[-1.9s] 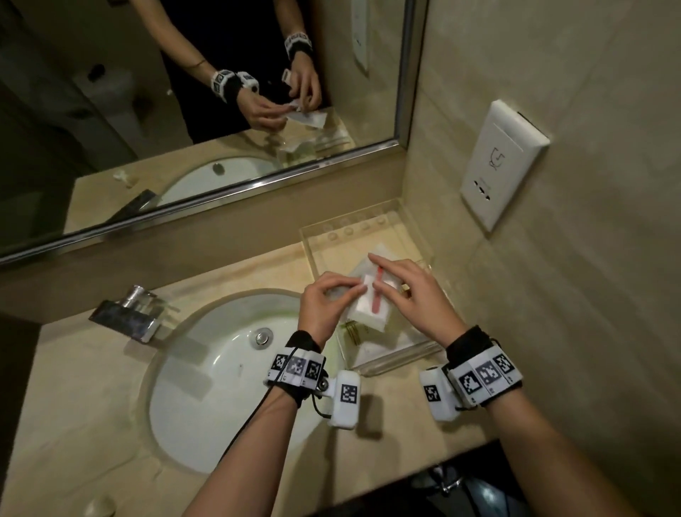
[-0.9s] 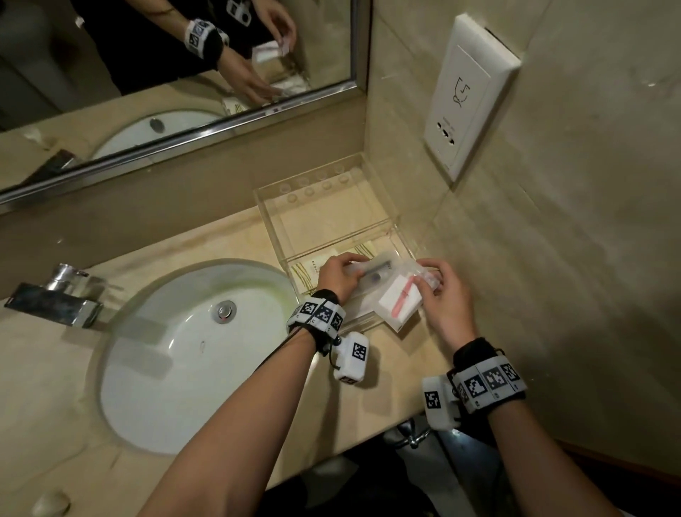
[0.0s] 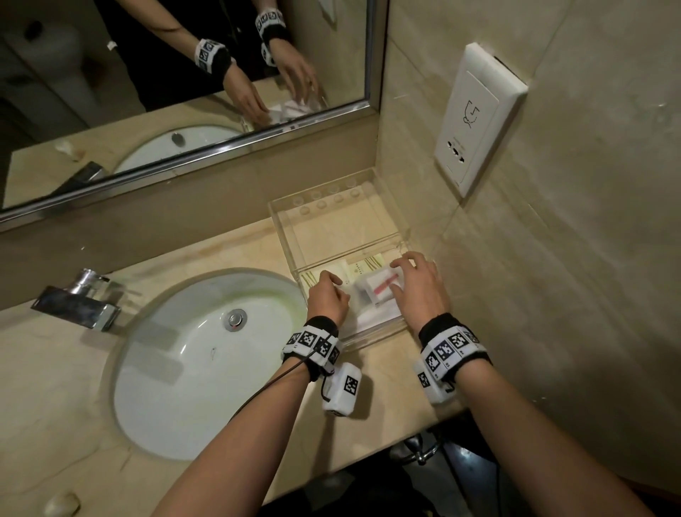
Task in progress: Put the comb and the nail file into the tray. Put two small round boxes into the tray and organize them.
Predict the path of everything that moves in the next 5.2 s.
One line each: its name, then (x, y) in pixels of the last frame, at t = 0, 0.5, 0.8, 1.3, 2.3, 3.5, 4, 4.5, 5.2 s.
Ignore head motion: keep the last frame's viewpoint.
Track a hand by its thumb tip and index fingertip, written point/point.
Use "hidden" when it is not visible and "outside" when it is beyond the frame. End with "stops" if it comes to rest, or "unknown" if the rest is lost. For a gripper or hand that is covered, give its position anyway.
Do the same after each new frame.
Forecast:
small round white box: hidden hidden hidden hidden outside outside (83, 393) (265, 292) (319, 276)
small round white box: (62, 505) (62, 505) (62, 505) (62, 505) (62, 505) (48, 485) (168, 331) (316, 271) (392, 253)
left hand: (341, 293)/(338, 284) (337, 288)/(341, 282) (325, 294)/(337, 280) (336, 294)/(344, 276) (171, 356)/(177, 351) outside (141, 381)/(130, 361) (294, 297)/(282, 275) (336, 287)/(326, 267)
right hand: (396, 286)/(396, 266) (380, 290)/(384, 271) (365, 290)/(363, 270) (371, 289)/(374, 266) (213, 330)/(213, 316) (49, 505)/(37, 487) (168, 348)/(153, 326) (310, 291)/(314, 262) (394, 254)/(401, 244)

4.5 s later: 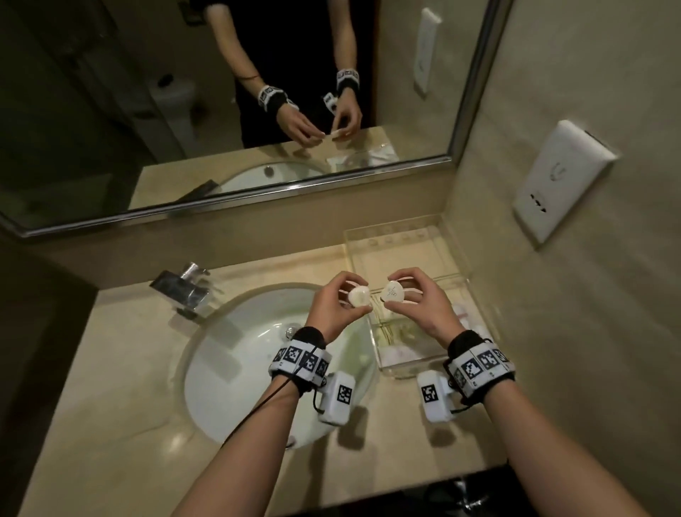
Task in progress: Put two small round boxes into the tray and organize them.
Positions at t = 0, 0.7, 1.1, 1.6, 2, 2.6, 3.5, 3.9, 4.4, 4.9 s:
small round white box: (360, 296) (395, 297) (394, 297) (402, 290) (417, 284) (441, 294) stops
small round white box: (393, 292) (455, 291) (453, 292) (454, 290) hidden hidden (455, 293) stops
left hand: (372, 311)/(365, 289) (404, 311)/(397, 292) (404, 312)/(398, 292) (405, 301)/(405, 282) (422, 290)/(413, 280) (428, 298)/(435, 293) (441, 309)/(442, 294) (442, 307)/(440, 296) (433, 303)/(438, 292) (421, 339)/(418, 312)
right hand: (387, 308)/(393, 283) (458, 292)/(465, 285) (454, 292)/(461, 288) (449, 290)/(458, 283) (419, 276)/(422, 278) (443, 298)/(443, 287) (461, 305)/(456, 286) (464, 305)/(454, 285) (462, 302)/(456, 287) (437, 327)/(441, 307)

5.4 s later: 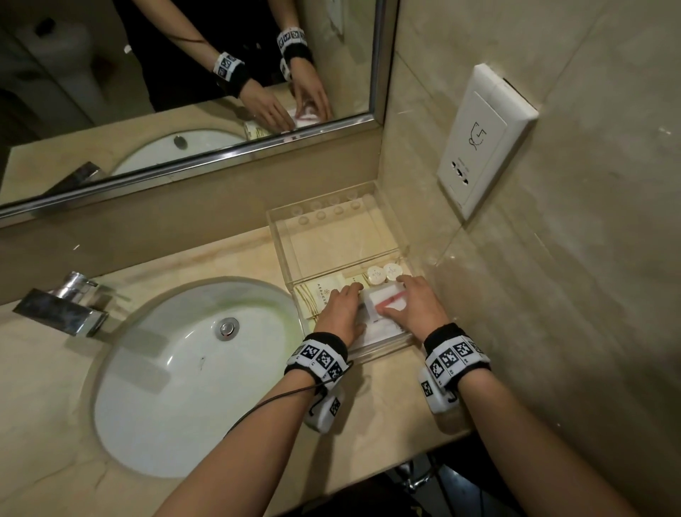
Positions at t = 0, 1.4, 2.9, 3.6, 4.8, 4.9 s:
left hand: (362, 324)/(362, 289) (319, 314)/(329, 288) (360, 329)/(353, 301) (343, 317)/(349, 298) (311, 316)/(304, 311) (309, 316)/(302, 311)
right hand: (378, 310)/(398, 281) (352, 295)/(350, 283) (364, 315)/(375, 289) (372, 313)/(381, 291) (371, 283)/(376, 269) (372, 285)/(376, 269)

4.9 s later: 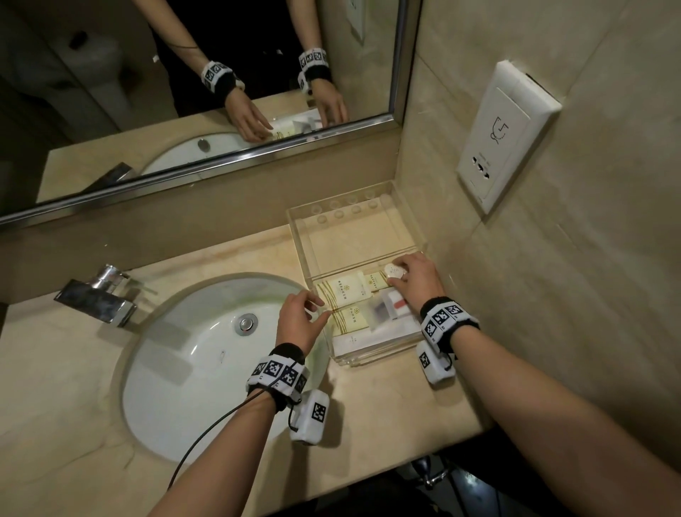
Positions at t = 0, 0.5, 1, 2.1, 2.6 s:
small round white box: (393, 271) (378, 263) stops
clear acrylic drawer tray: (373, 309) (376, 307) (377, 310) (366, 273) (361, 257)
left hand: (328, 310)/(322, 305) (333, 328)/(318, 324) (332, 353)/(329, 337) (316, 310)/(319, 310) (321, 308)/(325, 310)
right hand: (390, 282)/(394, 266) (429, 308)/(436, 310) (417, 329)/(422, 344) (404, 288)/(412, 289) (398, 280)/(402, 284)

